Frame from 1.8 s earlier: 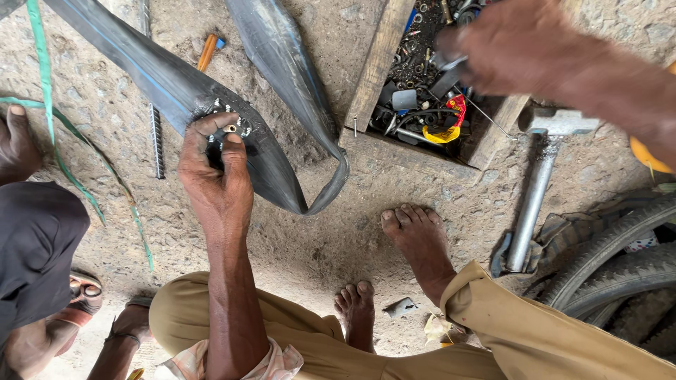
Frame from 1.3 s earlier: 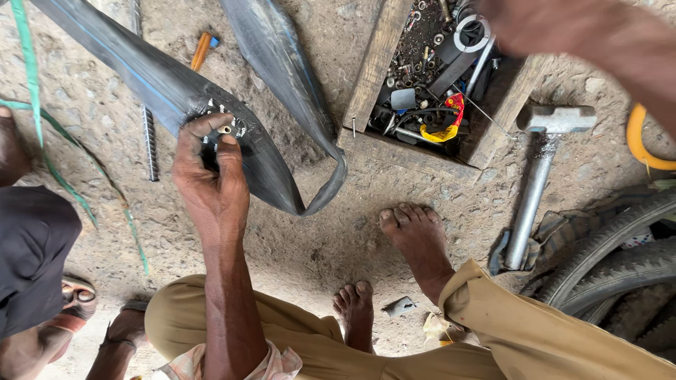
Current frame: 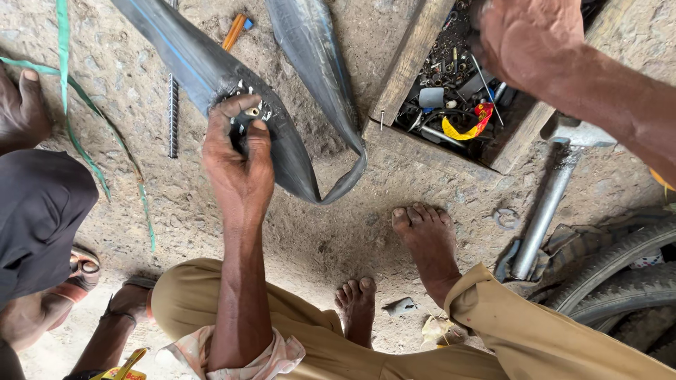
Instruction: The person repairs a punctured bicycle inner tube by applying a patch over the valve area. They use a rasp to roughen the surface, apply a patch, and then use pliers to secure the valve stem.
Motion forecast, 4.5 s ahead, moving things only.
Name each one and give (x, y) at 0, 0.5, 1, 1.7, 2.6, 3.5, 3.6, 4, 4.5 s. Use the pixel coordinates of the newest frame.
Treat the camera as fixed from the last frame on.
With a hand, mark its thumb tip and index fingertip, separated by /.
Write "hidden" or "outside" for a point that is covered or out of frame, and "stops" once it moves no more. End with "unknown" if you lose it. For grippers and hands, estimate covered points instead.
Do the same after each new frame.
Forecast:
black inner tube with blue stripe: (235, 89) (225, 83) (226, 81) (246, 68) (261, 53) (249, 70) (254, 67) (250, 68) (239, 69)
steel socket wrench: (500, 74) (500, 74) (500, 74) (500, 74) (512, 47) (468, 48) stops
left hand: (254, 127)/(253, 101) (264, 119)/(230, 86) (248, 132)/(200, 95) (323, 113)/(311, 99) (305, 114)/(302, 99) (284, 124)/(284, 113) (285, 119)/(287, 115) (285, 114)/(288, 115) (286, 119)/(285, 107)
right hand: (497, 36)/(506, 31) (495, 33)/(494, 17) (471, 20)/(468, 16) (415, 55)/(422, 47) (405, 224)/(403, 214) (406, 226)/(402, 214) (404, 225)/(401, 212) (405, 228)/(395, 211) (536, 48)/(545, 40)

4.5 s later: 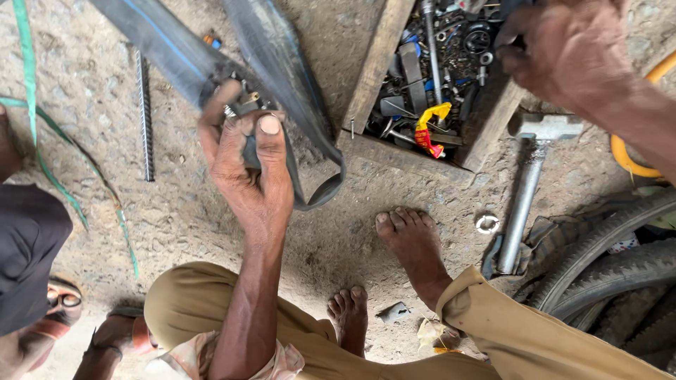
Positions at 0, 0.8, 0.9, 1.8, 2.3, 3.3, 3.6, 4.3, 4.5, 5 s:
black inner tube with blue stripe: (225, 80) (243, 95) (244, 94) (231, 115) (220, 118) (227, 122) (218, 126) (227, 121) (225, 126) (224, 128)
small silver washer: hidden (479, 63) (458, 66) (265, 125) (244, 134) (258, 142) (254, 146) hidden hidden hidden
left hand: (274, 127)/(272, 115) (219, 140)/(228, 132) (236, 133)/(247, 129) (228, 144)/(246, 143) (226, 146)/(243, 144) (284, 148)/(266, 131) (273, 152)/(251, 136) (282, 160)/(262, 134) (280, 159)/(261, 140) (285, 162)/(262, 142)
right hand: (511, 52)/(519, 45) (494, 61)/(497, 63) (472, 79)/(474, 79) (273, 122)/(278, 120) (275, 127)/(261, 114) (288, 129)/(282, 112) (289, 134)/(279, 120) (260, 129)/(244, 105) (267, 109)/(243, 81) (284, 133)/(256, 88)

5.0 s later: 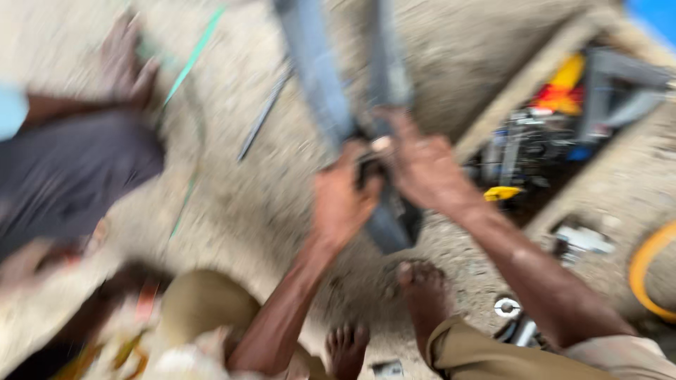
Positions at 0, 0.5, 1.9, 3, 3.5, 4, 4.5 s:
black inner tube with blue stripe: (344, 129) (342, 128) (356, 135) (368, 130) (365, 129) stops
small valve nut: hidden hidden (389, 161) (402, 157) (397, 159) (392, 156) (388, 158)
left hand: (376, 172)/(368, 150) (369, 176)/(362, 148) (375, 181)/(373, 148) (390, 185)/(383, 141) (387, 187)/(375, 139) (382, 187)/(374, 137) (387, 184)/(375, 137)
right hand: (390, 149)/(388, 110) (373, 140)/(368, 102) (390, 166)/(380, 123) (395, 145)/(392, 111) (406, 145)/(397, 113) (404, 148)/(398, 119) (407, 152)/(395, 120)

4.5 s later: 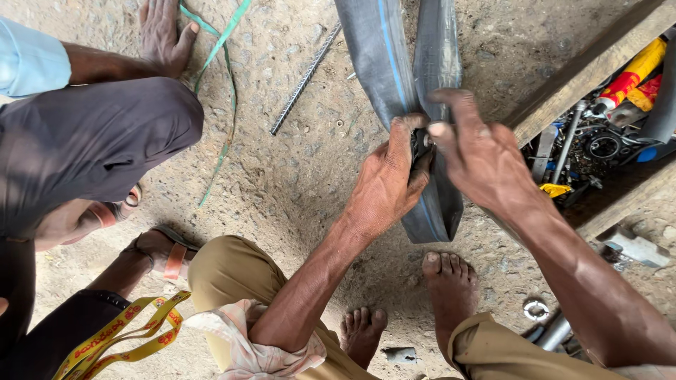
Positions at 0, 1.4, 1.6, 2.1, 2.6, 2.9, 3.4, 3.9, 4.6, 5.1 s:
left hand: (425, 167)/(418, 117) (419, 173)/(411, 113) (416, 169)/(412, 110) (415, 169)/(409, 111) (412, 170)/(406, 108) (410, 167)/(406, 110) (405, 162)/(404, 113) (411, 167)/(412, 116) stops
right hand: (449, 135)/(439, 101) (437, 119)/(438, 88) (438, 116)/(439, 82) (433, 128)/(434, 90) (437, 126)/(430, 93) (431, 125)/(430, 98) (437, 151)/(439, 128) (445, 145)/(459, 130) (449, 149)/(460, 138) (444, 151)/(449, 129)

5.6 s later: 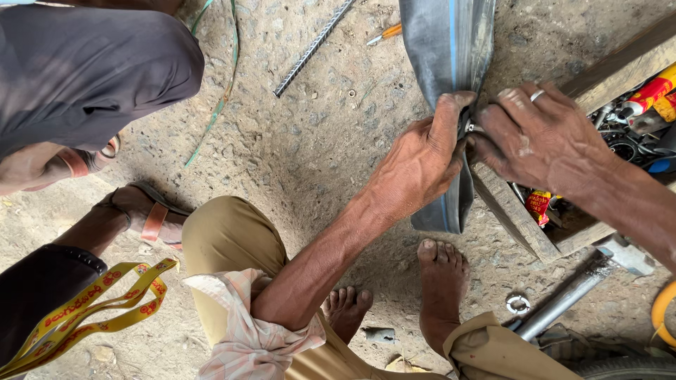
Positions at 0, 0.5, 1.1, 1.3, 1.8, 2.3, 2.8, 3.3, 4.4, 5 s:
black inner tube with blue stripe: (454, 83) (458, 91) (459, 89) (464, 89) (466, 91) (439, 96) (429, 80) (415, 97) (423, 104) (421, 109)
small silver washer: hidden hidden hidden hidden hidden (446, 121) (430, 100) (422, 121) (442, 127) (433, 124)
small valve nut: (470, 127) (473, 129) (477, 132) (480, 134) (465, 128) (449, 123) (431, 100) (426, 121) (446, 128) (442, 135)
left hand: (453, 150)/(463, 94) (459, 146)/(475, 104) (458, 154)/(471, 101) (465, 160)/(473, 103) (457, 151)/(478, 102) (439, 123)/(458, 97) (424, 96)/(439, 96) (404, 121)/(435, 120) (430, 126)/(438, 129) (435, 131)/(440, 137)
right hand: (483, 139)/(490, 118) (483, 132)/(487, 123) (502, 140)/(498, 116) (503, 143)/(503, 118) (494, 123)/(484, 123) outside (449, 244)/(454, 225) (430, 244)/(438, 235) (567, 147)/(541, 115) (549, 151)/(539, 110)

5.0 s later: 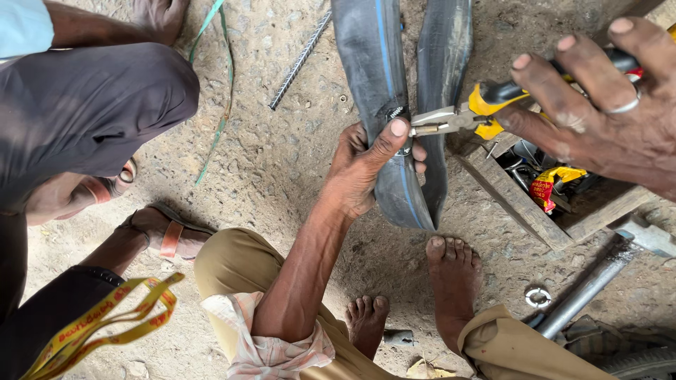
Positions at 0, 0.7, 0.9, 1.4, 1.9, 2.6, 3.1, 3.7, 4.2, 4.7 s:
black inner tube with blue stripe: (387, 108) (391, 123) (366, 96) (377, 101) (390, 115) (378, 101) (366, 98) (374, 106) stops
yellow and black pliers: (481, 112) (481, 161) (488, 150) (465, 96) (476, 153) (466, 99) (479, 133) (458, 93) (469, 119) (478, 100)
small silver washer: (401, 121) (391, 118) (388, 117) hidden hidden hidden (388, 118) hidden hidden (390, 126)
small valve nut: (413, 131) (396, 120) (391, 117) (399, 124) (400, 123) (401, 122) (391, 117) (395, 127) stops
left hand: (400, 128)/(411, 133) (417, 146)/(412, 142) (377, 121)/(389, 121) (383, 121)/(403, 126) (401, 137)/(405, 127) (387, 124)/(404, 124) (382, 123)/(400, 124) (377, 123)/(401, 125) (387, 135)/(399, 122) (363, 118)/(398, 118)
right hand: (525, 135)/(506, 95) (515, 161)/(504, 131) (522, 170)/(505, 145) (505, 120)/(483, 74) (494, 153)/(490, 131) (506, 119)/(495, 67) (498, 156)/(493, 132) (492, 95)/(472, 59) (501, 151)/(485, 115) (512, 104)/(489, 86)

